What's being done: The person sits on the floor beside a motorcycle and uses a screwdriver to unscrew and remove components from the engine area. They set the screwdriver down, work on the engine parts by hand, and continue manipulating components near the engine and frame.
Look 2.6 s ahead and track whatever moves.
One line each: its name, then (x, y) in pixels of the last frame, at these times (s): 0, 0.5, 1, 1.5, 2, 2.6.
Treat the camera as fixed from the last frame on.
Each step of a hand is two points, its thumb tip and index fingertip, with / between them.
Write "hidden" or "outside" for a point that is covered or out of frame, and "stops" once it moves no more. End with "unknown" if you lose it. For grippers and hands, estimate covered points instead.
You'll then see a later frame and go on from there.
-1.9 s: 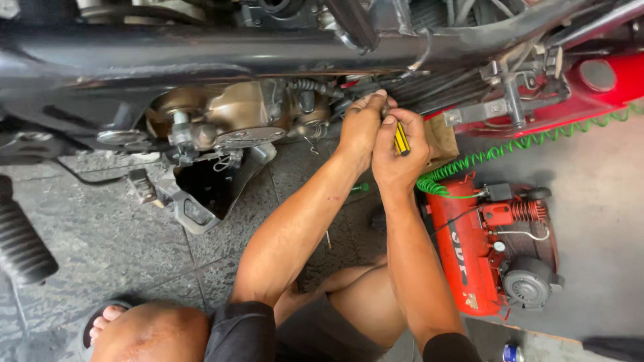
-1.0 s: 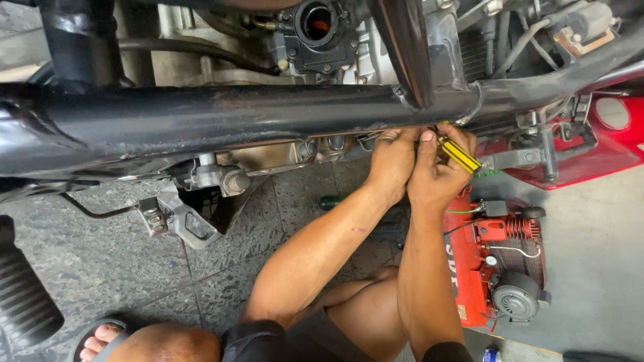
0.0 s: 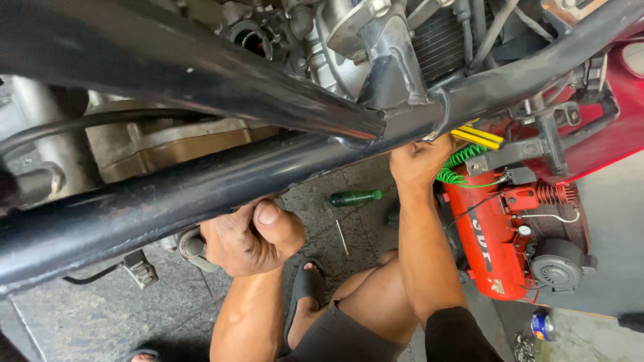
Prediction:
yellow and black screwdriver: (475, 136) (462, 150) (475, 137) (483, 138) (446, 139) (448, 130)
left hand: (263, 200)/(262, 178) (264, 205)/(256, 182) (266, 207)/(255, 182) (271, 206)/(258, 179) (271, 202)/(253, 176) (271, 198)/(253, 167)
right hand: (398, 122)/(406, 124) (392, 127)/(403, 120) (395, 124)/(410, 116) (391, 124)/(420, 110) (372, 127)/(387, 112) (367, 128)/(380, 117)

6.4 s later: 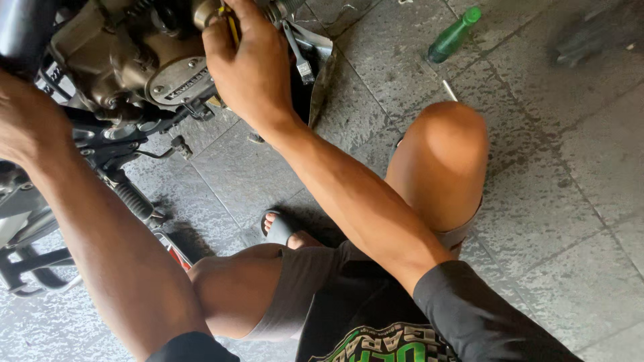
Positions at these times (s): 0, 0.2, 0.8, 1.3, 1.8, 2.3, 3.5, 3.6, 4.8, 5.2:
yellow and black screwdriver: (232, 26) outside (222, 9) (257, 21) (258, 31) (257, 17) (235, 23) (236, 22) (249, 3) (239, 5)
right hand: (217, 16)/outside outside (215, 19)/outside (243, 19)/outside (243, 26)/outside (240, 7)/outside (228, 30)/outside (229, 30)/outside (239, 9)/outside (235, 8)/(226, 8)

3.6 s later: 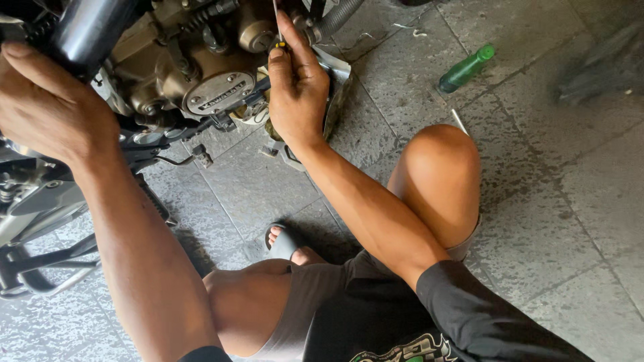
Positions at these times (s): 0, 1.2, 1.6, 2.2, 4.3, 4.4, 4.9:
yellow and black screwdriver: (282, 46) (294, 30) (288, 31) (284, 42) hidden hidden (289, 28)
left hand: (15, 63)/(41, 70) (16, 63)/(41, 70) (27, 70)/(30, 62) (28, 65)/(37, 58) (30, 53)/(56, 58) unknown
right hand: (273, 53)/(280, 21) (285, 35)/(291, 7) (283, 33)/(275, 33) (277, 52)/(284, 15) (265, 13)/(256, 39) (263, 16)/(251, 37) (288, 14)/outside

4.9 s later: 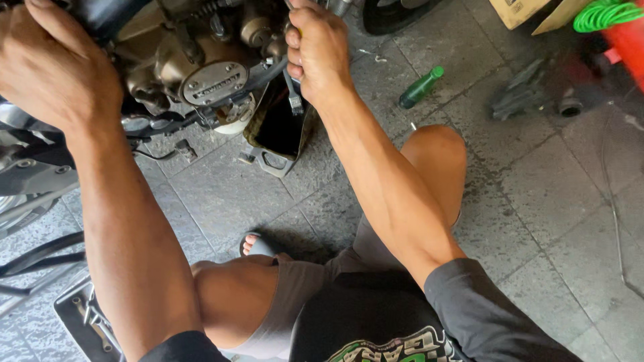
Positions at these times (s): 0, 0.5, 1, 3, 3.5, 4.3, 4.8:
yellow and black screwdriver: (291, 28) (283, 27) hidden outside outside outside outside
left hand: (34, 18)/(55, 31) (30, 23)/(50, 44) (25, 31)/(38, 41) (22, 58)/(36, 63) unknown
right hand: (292, 16)/(284, 3) (279, 33)/(278, 5) (284, 31)/(284, 6) outside outside outside outside

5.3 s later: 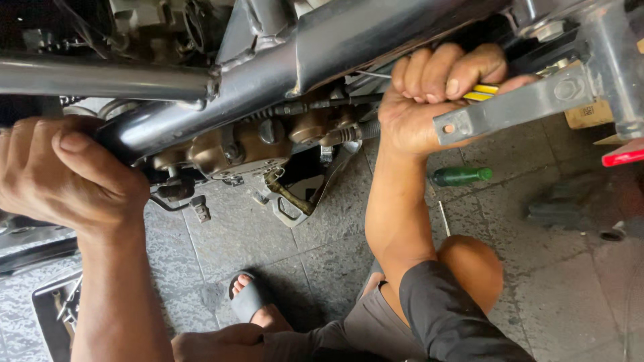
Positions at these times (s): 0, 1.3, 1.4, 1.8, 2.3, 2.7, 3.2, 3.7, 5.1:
yellow and black screwdriver: (479, 93) (462, 69) (461, 70) (472, 44) (478, 51) (495, 47) (501, 50) (500, 54) hidden
left hand: (58, 141)/(91, 145) (65, 139)/(100, 143) (68, 146)/(101, 147) (67, 136)/(107, 144) (72, 135)/(103, 139) (86, 134)/(110, 145) (97, 145)/(112, 143) (102, 146)/(116, 152) (100, 142)/(108, 122)
right hand: (527, 90)/(451, 89) (521, 64)/(445, 74) (523, 61)/(449, 69) (548, 41)/(457, 66) (541, 48)/(466, 57) (572, 36)/(487, 50) (568, 33)/(494, 40) (563, 41)/(489, 52) (569, 57)/outside

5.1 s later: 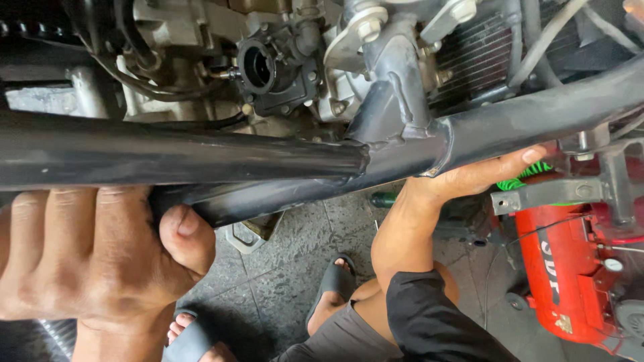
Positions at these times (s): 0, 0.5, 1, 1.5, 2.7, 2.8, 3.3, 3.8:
yellow and black screwdriver: hidden (492, 143) (458, 166) (491, 132) (448, 165) (464, 168) (460, 154) hidden
left hand: (176, 207)/(148, 171) (162, 216)/(136, 196) (168, 207)/(143, 190) (163, 206)/(134, 187) (169, 210)/(140, 190) (169, 210)/(141, 192) (172, 201)/(141, 187) (169, 216)/(140, 193)
right hand: (530, 153)/(544, 110) (541, 138)/(534, 106) (506, 179)/(448, 161) (551, 136)/(493, 127) (499, 173)/(445, 160) (515, 174)/(457, 163) (519, 151)/(467, 145) (528, 153)/(479, 156)

